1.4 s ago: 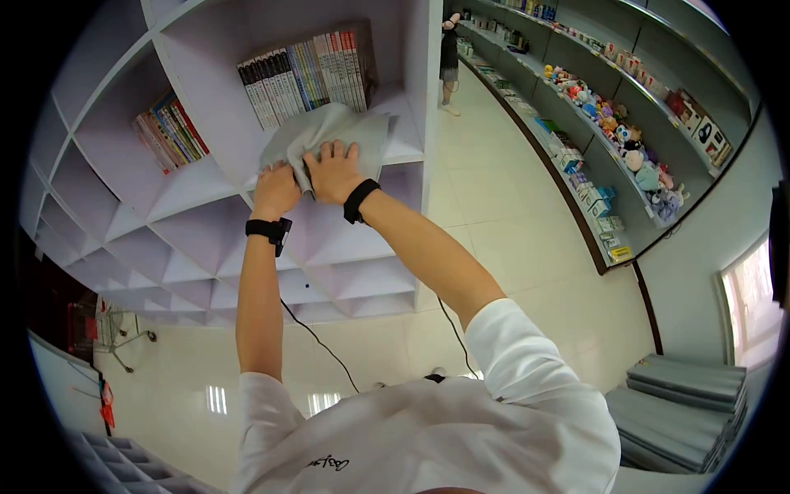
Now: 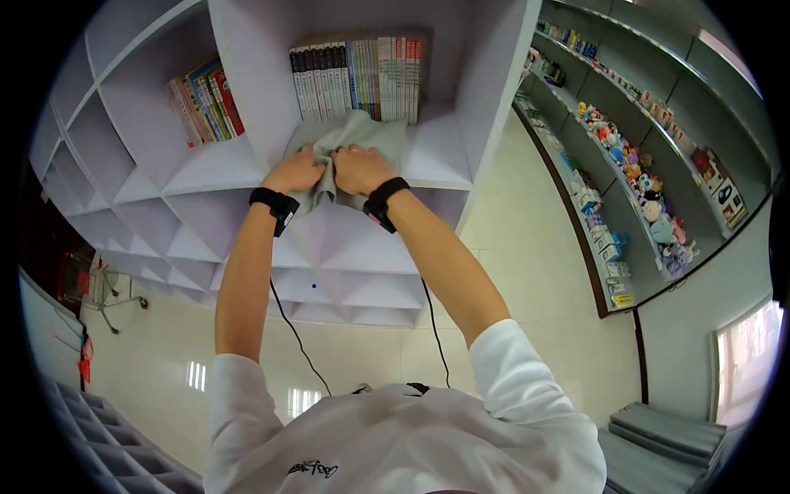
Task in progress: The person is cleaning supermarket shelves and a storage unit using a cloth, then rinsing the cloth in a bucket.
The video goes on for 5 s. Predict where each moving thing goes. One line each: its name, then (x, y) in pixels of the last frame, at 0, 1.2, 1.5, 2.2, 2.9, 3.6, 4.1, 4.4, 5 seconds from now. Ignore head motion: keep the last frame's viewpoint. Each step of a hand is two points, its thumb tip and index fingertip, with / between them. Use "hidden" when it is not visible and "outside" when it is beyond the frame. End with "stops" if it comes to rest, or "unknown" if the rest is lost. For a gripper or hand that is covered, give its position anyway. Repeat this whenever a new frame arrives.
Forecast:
grey cleaning cloth: (343, 146) (435, 188) (413, 235) (404, 267) (371, 246) (366, 245) (368, 248) (370, 249) (378, 208)
left hand: (321, 163)/(305, 139) (397, 221)/(398, 202) (382, 251)/(382, 244) (375, 277)/(375, 268) (353, 255)/(352, 244) (350, 252)/(342, 246) (353, 264)/(348, 260) (361, 256)/(350, 251) (356, 200)/(349, 197)
right hand: (341, 164)/(339, 157) (454, 214)/(448, 204) (434, 253)/(429, 249) (408, 284)/(404, 275) (369, 261)/(380, 244) (377, 261)/(382, 245) (373, 253)/(373, 236) (371, 259)/(368, 241) (372, 218)/(372, 204)

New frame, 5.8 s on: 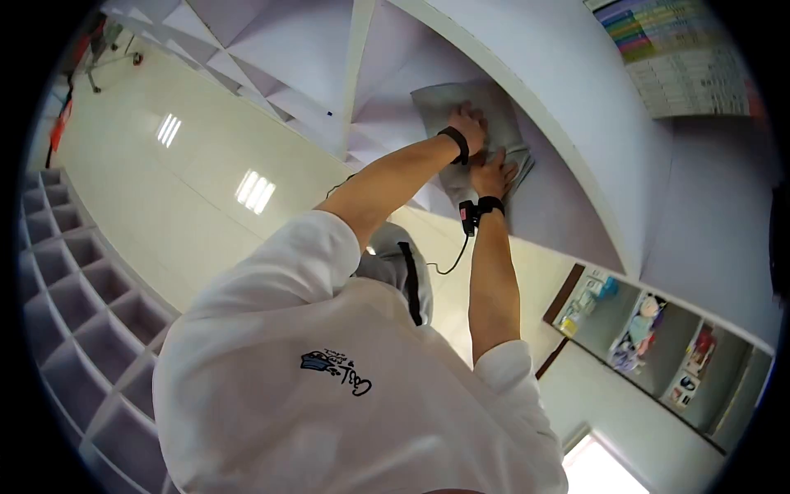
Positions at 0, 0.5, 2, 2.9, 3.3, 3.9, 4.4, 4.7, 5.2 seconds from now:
grey cleaning cloth: (479, 141) (438, 148) (456, 174) (413, 146) (453, 177) (461, 158) (458, 139) (452, 112) (441, 145)
left hand: (475, 137)/(478, 119) (424, 152)/(417, 125) (431, 183)/(428, 176) (387, 151)/(384, 150) (429, 176)/(436, 167) (451, 157)/(460, 130) (478, 120)/(488, 94) (446, 105)/(453, 81) (411, 137)/(408, 132)
right hand: (480, 152)/(504, 146) (434, 166)/(447, 149) (451, 202)/(454, 186) (400, 168)/(404, 152) (452, 208)/(467, 192) (466, 165)/(482, 155) (497, 115)/(508, 104) (483, 106)/(491, 94) (439, 158)/(448, 136)

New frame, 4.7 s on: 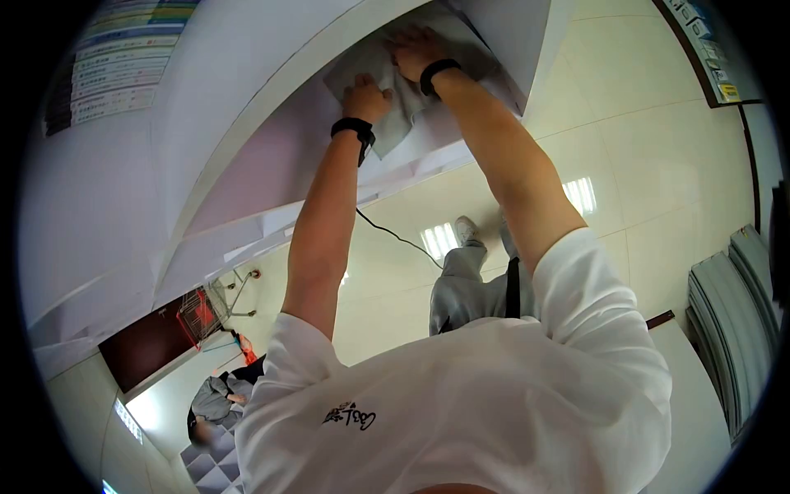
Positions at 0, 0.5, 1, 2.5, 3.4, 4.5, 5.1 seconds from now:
grey cleaning cloth: (397, 84) (417, 119) (450, 112) (554, 107) (246, 358) (199, 331) (198, 356)
left hand: (387, 88)/(365, 71) (397, 144)/(394, 142) (494, 101)/(468, 84) (530, 108)/(545, 105) (240, 365)/(242, 353) (195, 342)/(195, 335) (202, 366)/(204, 365)
right hand: (397, 51)/(388, 37) (427, 129)/(406, 111) (524, 183)/(535, 167) (530, 206)/(533, 203) (319, 286)/(325, 284) (195, 317)/(199, 319) (192, 347)/(194, 346)

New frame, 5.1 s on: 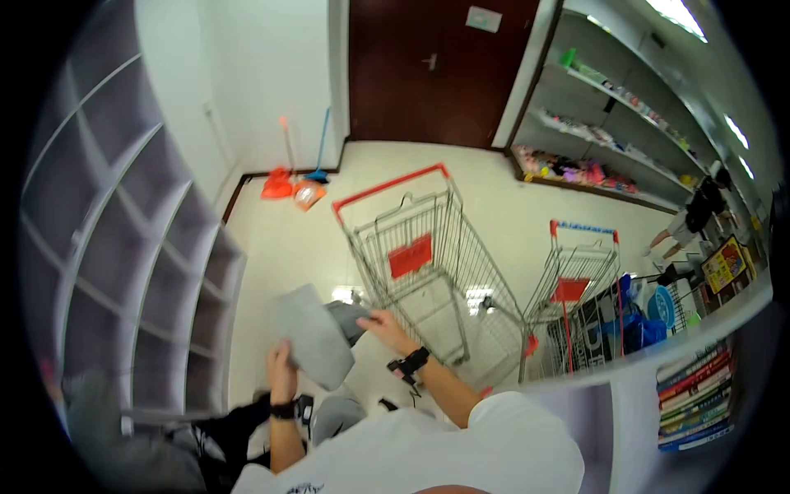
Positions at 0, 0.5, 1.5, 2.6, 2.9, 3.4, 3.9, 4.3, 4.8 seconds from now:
grey cleaning cloth: (318, 333) (276, 181) (364, 120) (518, 114) (561, 133) (620, 169) (659, 205) (685, 230) (690, 263)
left hand: (280, 336)/(287, 346) (254, 180)/(250, 195) (383, 100)/(386, 103) (529, 97)/(528, 103) (564, 114)/(563, 120) (617, 157)/(615, 161) (656, 203)/(655, 204) (668, 225)/(675, 233) (689, 262)/(691, 265)
right hand: (356, 313)/(355, 315) (301, 176)/(307, 184) (365, 117)/(369, 119) (525, 113)/(525, 117) (566, 134)/(565, 137) (622, 170)/(621, 172) (662, 206)/(661, 208) (690, 232)/(690, 234) (697, 265)/(697, 269)

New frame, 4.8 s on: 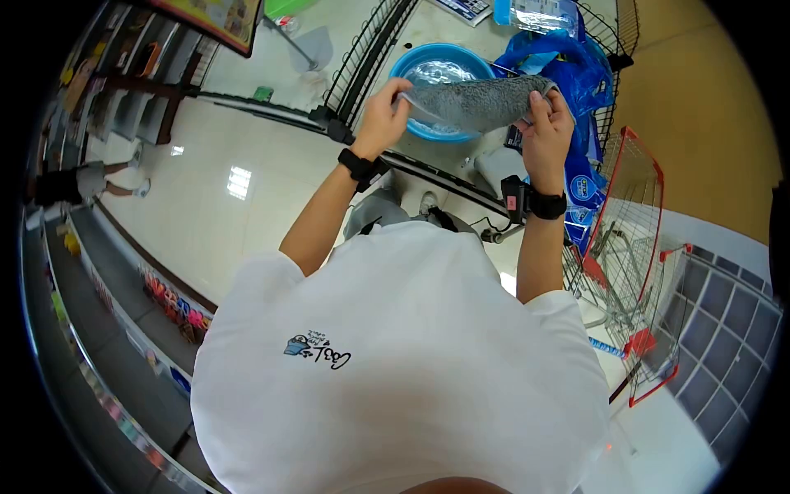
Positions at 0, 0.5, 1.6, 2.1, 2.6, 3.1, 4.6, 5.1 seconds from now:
grey cleaning cloth: (475, 105) (460, 72) (445, 96) (447, 98) (446, 91) (441, 93) (444, 71) (444, 80)
left hand: (407, 94)/(411, 83) (402, 56)/(401, 55) (404, 88)/(403, 84) (406, 90)/(404, 84) (414, 72)/(410, 68) (416, 72)/(414, 69) (425, 49)/(429, 46) (433, 108)/(436, 95)
right hand: (537, 90)/(531, 81) (518, 59)/(513, 60) (497, 87)/(494, 84) (497, 87)/(494, 83) (490, 93)/(489, 90) (455, 94)/(475, 89) (479, 72)/(481, 78) (468, 97)/(460, 97)

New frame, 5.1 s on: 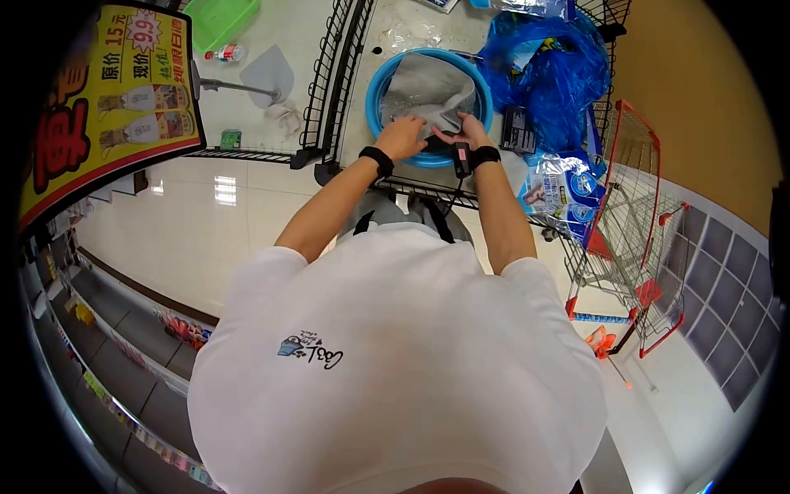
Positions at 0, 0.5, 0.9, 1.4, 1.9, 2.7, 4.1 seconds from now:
grey cleaning cloth: (428, 96) (432, 99) (432, 100) (433, 103) (429, 103) (441, 121) (427, 102)
left hand: (423, 137)/(424, 119) (437, 143)/(421, 130) (438, 134)/(424, 128) (414, 118)/(413, 115) (408, 125)/(409, 121) (388, 95)/(387, 89) (402, 115)/(411, 107)
right hand: (457, 109)/(447, 109) (467, 117)/(455, 115) (466, 118)/(454, 116) (463, 140)/(463, 110) (458, 129)/(457, 117) (501, 115)/(509, 111) (442, 121)/(438, 113)

